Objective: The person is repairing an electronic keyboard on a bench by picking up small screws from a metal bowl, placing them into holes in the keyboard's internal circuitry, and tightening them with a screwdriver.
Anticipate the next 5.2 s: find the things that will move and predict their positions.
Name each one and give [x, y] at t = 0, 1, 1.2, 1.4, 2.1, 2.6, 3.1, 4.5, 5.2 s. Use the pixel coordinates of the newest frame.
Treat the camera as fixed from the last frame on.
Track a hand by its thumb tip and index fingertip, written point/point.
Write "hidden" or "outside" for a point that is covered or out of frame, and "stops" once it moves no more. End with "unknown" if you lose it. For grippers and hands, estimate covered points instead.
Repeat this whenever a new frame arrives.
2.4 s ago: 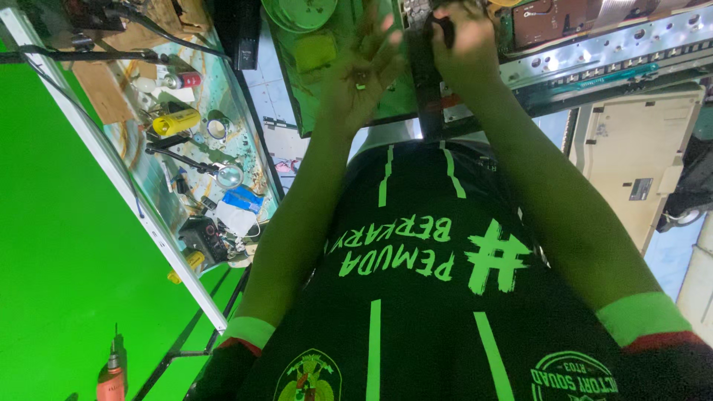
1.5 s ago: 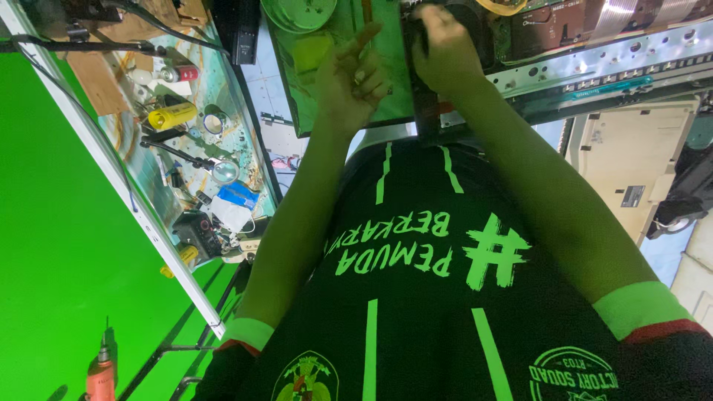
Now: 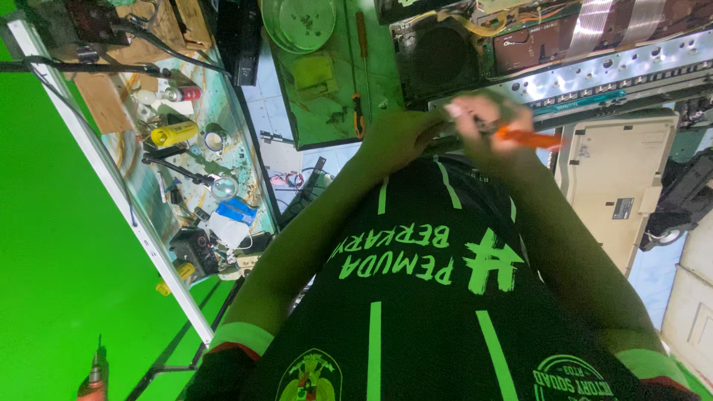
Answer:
red-orange handled screwdriver: [521, 137] [470, 48] [479, 37] [492, 19] [499, 31] [512, 26] [520, 44] [495, 21] [489, 42]
left hand: [440, 129]/[446, 117] [406, 74]/[390, 52] [405, 77]/[389, 56] stops
right hand: [457, 108]/[453, 105] [435, 45]/[428, 41] [440, 33]/[437, 32] [443, 30]/[436, 29] [436, 34]/[432, 30] [440, 36]/[436, 35] [443, 44]/[437, 45] [434, 31]/[432, 30] [434, 38]/[428, 36]

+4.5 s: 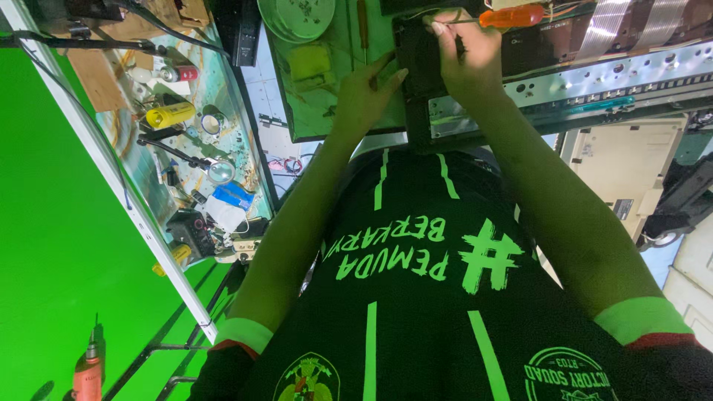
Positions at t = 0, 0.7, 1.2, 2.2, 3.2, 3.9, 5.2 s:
red-orange handled screwdriver: [504, 18] [496, 39] [623, 39] [604, 99] stops
amber handled screwdriver: [363, 31] [363, 31] [363, 31] [363, 31] [372, 27] [489, 45] [469, 15]
left hand: [405, 76]/[392, 49] [405, 74]/[390, 51] [443, 101]/[440, 78] [406, 107]/[422, 112] [382, 116]/[373, 110] [409, 69]/[389, 48] [402, 70]/[386, 60]
right hand: [439, 25]/[437, 23] [439, 32]/[433, 29] [512, 72]/[508, 95] [472, 118]/[471, 114] [373, 77]/[380, 77] [450, 51]/[450, 46] [436, 38]/[434, 31]

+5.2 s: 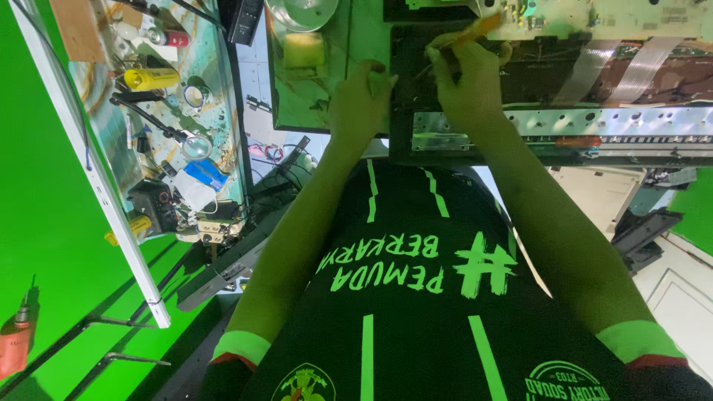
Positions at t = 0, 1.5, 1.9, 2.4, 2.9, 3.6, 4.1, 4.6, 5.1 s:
amber handled screwdriver: [466, 37] [396, 36] [396, 37] [401, 38] [404, 34] [398, 33] [399, 33] [402, 33] [395, 34]
left hand: [396, 78]/[382, 64] [388, 91]/[388, 95] [386, 90]/[387, 94] [391, 90]/[392, 94] [393, 89]/[393, 91] [392, 85]/[393, 92] stops
right hand: [432, 53]/[431, 46] [416, 88]/[427, 78] [423, 90]/[429, 82] [413, 86]/[424, 76] [411, 89]/[423, 77] [416, 83]/[428, 69] [410, 91]/[426, 77] [400, 93]/[432, 76] [401, 80]/[421, 73]

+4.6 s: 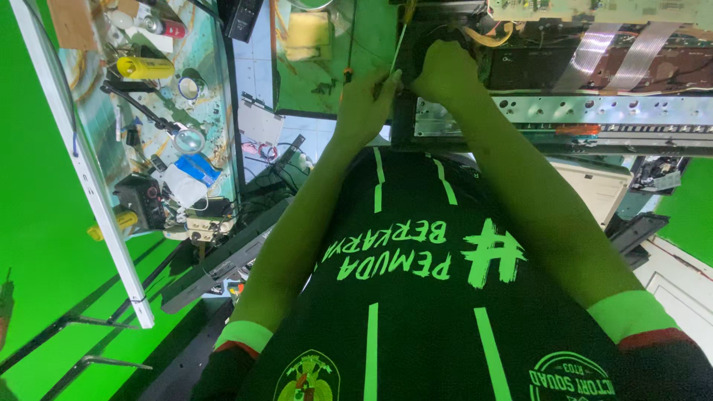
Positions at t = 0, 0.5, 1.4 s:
right hand: [401, 85]/[432, 70] [402, 72]/[422, 66] [432, 78]/[428, 75]

